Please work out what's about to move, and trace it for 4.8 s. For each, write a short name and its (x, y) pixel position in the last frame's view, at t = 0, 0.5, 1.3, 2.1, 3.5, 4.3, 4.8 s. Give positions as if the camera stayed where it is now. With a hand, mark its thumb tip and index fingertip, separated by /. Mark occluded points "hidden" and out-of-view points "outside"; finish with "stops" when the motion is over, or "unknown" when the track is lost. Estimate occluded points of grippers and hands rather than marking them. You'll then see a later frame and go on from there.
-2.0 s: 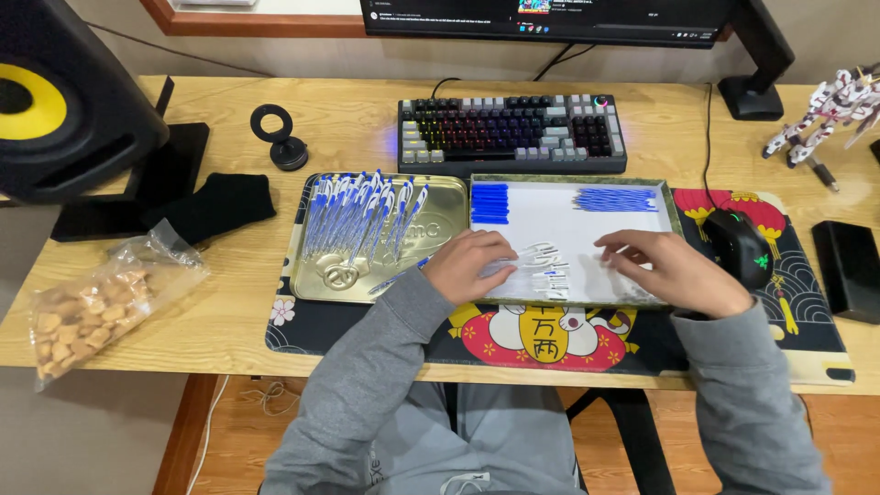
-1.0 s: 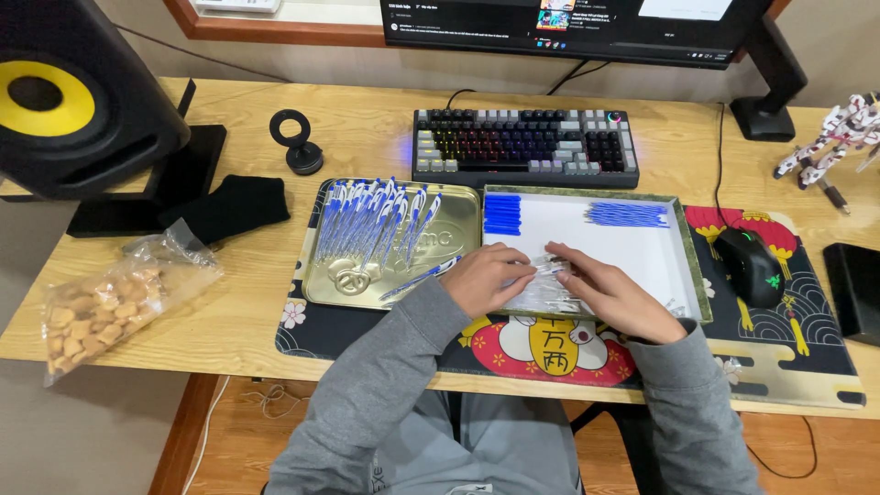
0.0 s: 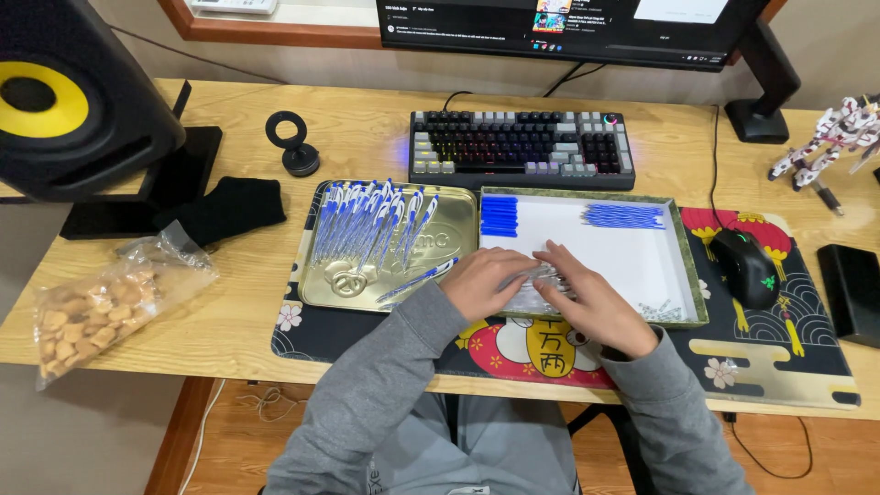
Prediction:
clear pen with white clip: (410, 226) (410, 226) (410, 226) (410, 226) (410, 211) (471, 230) (485, 233)
left hand: (523, 279)/(537, 270) (516, 282)/(534, 272) (514, 278)/(530, 267) (499, 256)/(519, 252) (426, 231)/(418, 220) (471, 218)/(483, 204) (490, 232)/(498, 218)
right hand: (537, 286)/(537, 252) (530, 289)/(537, 257) (545, 290)/(559, 264) (551, 250)/(552, 245) (500, 245)/(502, 255) (500, 241)/(489, 209) (505, 232)/(500, 215)

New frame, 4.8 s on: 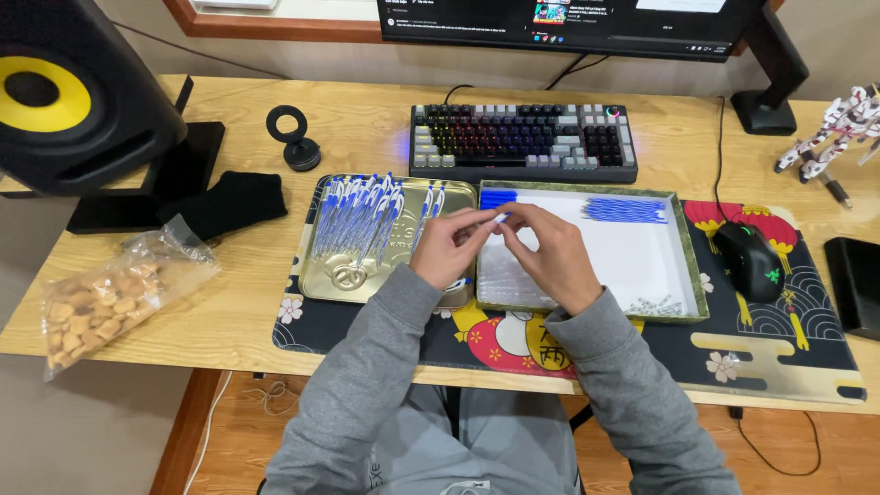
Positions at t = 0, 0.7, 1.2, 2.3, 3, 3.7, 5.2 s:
clear pen with white clip: (484, 226) (491, 221) (479, 210) (479, 218) (493, 225) (467, 211) (485, 224)
short blue pen plunger: hidden hidden hidden hidden (524, 220) (537, 184) hidden
left hand: (490, 225)/(498, 211) (487, 223)/(498, 218) (482, 216)/(488, 205) (485, 223)/(492, 206) (488, 225)/(502, 213) (462, 211)/(481, 210) (482, 220)/(495, 228)
right hand: (504, 226)/(499, 208) (526, 207)/(520, 193) (508, 226)/(494, 214) (483, 249)/(478, 255) (530, 203)/(521, 234) (551, 189)/(548, 190) (496, 230)/(500, 231)

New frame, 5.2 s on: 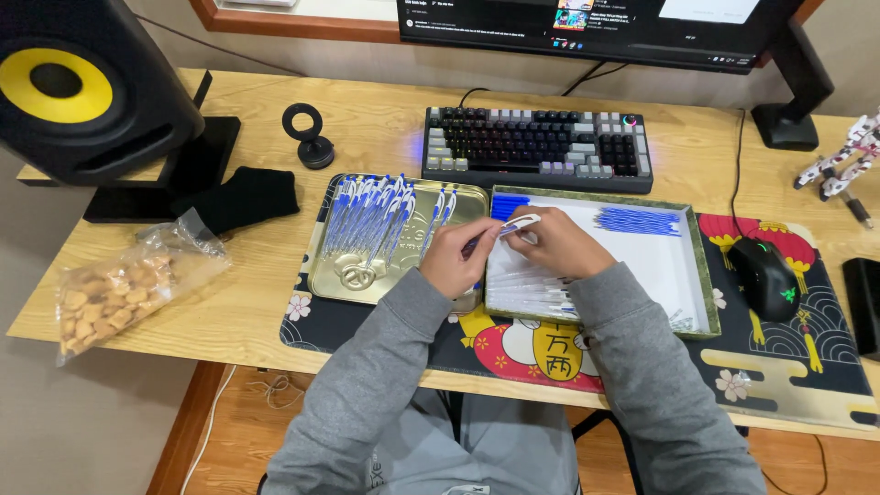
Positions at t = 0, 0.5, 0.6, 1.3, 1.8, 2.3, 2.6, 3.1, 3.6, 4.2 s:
clear pen with white clip: (498, 232) (492, 217) (492, 220) (485, 211) (470, 206) (471, 205) (473, 207) (473, 206) (476, 209) (510, 247)
thin blue ink refill: hidden hidden hidden (527, 210) (555, 190) (621, 190) (633, 202) (645, 210) hidden hidden
left hand: (495, 228)/(508, 236) (478, 221)/(494, 210) (479, 231)/(496, 217) (480, 216)/(490, 207) (473, 203)/(480, 191) (472, 202)/(478, 192) (475, 206)/(481, 194) (475, 206)/(481, 196) (479, 207)/(486, 198) (513, 247)/(523, 249)
right hand: (508, 237)/(512, 239) (520, 231)/(516, 207) (523, 233)/(512, 206) (541, 214)/(534, 208) (598, 189)/(595, 179) (667, 192)/(660, 191) (678, 202)/(667, 202) (687, 212)/(677, 214) (629, 219)/(621, 216) (546, 263)/(535, 248)

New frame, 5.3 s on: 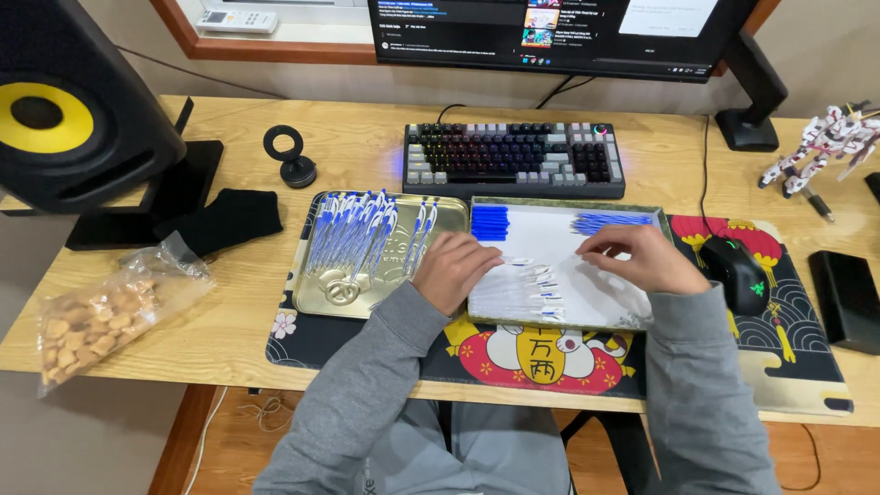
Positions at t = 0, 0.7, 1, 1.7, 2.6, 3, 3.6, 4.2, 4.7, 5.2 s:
clear pen with white clip: (498, 261) (515, 274) (516, 270) (522, 269) (525, 276) (528, 273) (519, 277) stops
blue and white pen: (428, 231) (428, 231) (428, 231) (428, 231) (428, 231) (428, 231) (428, 231) (439, 228) (447, 232) (447, 232)
left hand: (500, 261)/(499, 256) (507, 275)/(505, 273) (507, 271)/(508, 267) (519, 276)/(526, 266) (527, 286)/(528, 287) (525, 286)/(531, 285) (513, 281)/(520, 278) (435, 248)/(433, 229) (436, 247)/(433, 239) (426, 245)/(423, 234)
right hand: (587, 258)/(576, 251) (591, 273)/(583, 268) (541, 251)/(540, 262) (545, 250)/(549, 267) (542, 248)/(545, 264) (540, 248)/(543, 264) (541, 249)/(546, 265) (544, 246)/(545, 263) (544, 235)/(551, 266) (544, 229)/(551, 266)

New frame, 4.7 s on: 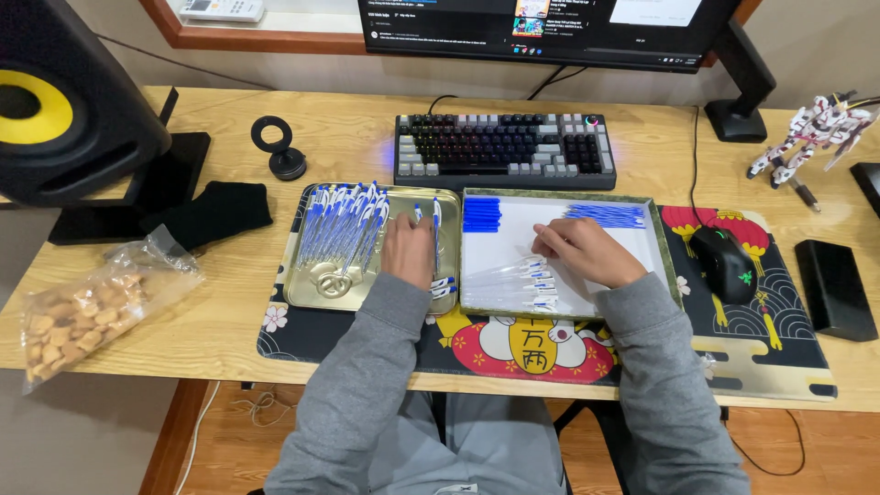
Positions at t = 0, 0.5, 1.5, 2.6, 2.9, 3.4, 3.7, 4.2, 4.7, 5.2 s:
clear pen with white clip: (417, 219) (425, 222) (486, 231) (491, 231) (480, 231) (481, 233) (485, 231) (492, 244) (466, 234) (479, 244)
left hand: (428, 240)/(426, 232) (418, 238)/(415, 226) (487, 236)/(498, 208) (491, 240)/(503, 206) (479, 232)/(491, 199) (477, 244)/(488, 206) (478, 243)/(490, 204) (497, 249)/(514, 228) (468, 235)/(479, 228) (483, 245)/(490, 234)
right hand: (536, 227)/(543, 257) (536, 220)/(543, 257) (500, 260)/(505, 280) (490, 270)/(502, 284) (489, 269)/(499, 283) (478, 278)/(494, 291) (487, 263)/(496, 285) (520, 214)/(525, 256) (587, 183)/(569, 213) (504, 240)/(498, 236)

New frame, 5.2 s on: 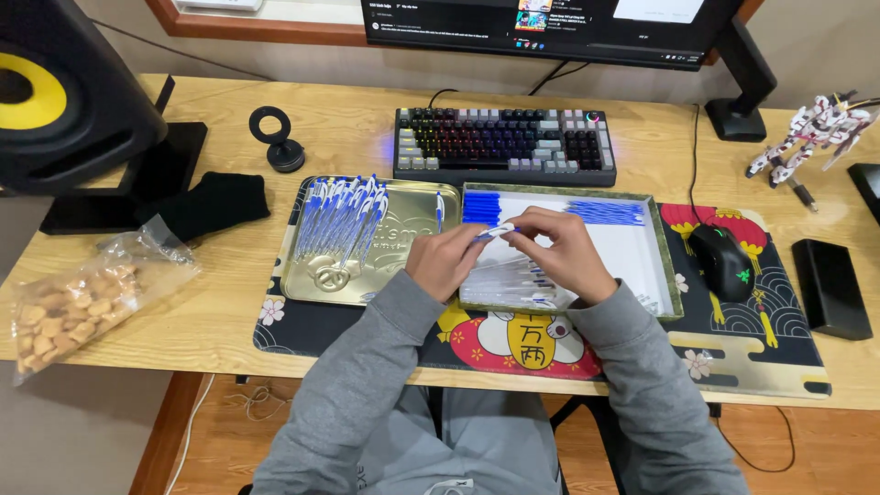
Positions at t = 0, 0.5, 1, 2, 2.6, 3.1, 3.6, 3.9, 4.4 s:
clear pen with white clip: (481, 238) (487, 252) (522, 214) (536, 197) (516, 193) (496, 191) (504, 212) (509, 223) (499, 195)
thin blue ink refill: hidden hidden hidden hidden hidden hidden (523, 212) (576, 198) (598, 172)
left hand: (484, 239)/(491, 228) (477, 247)/(488, 232) (470, 232)/(469, 227) (472, 200)/(475, 191) (495, 192)/(515, 174) (481, 176)/(488, 167) (499, 216)/(499, 202) (504, 232)/(515, 220) (500, 206)/(506, 192)
right hand: (506, 235)/(500, 230) (504, 254)/(494, 244) (549, 207)/(542, 204) (569, 191)/(558, 184) (548, 206)/(540, 192) (525, 236)/(520, 216) (554, 217)/(550, 208) (600, 182)/(596, 179) (650, 169)/(634, 165)

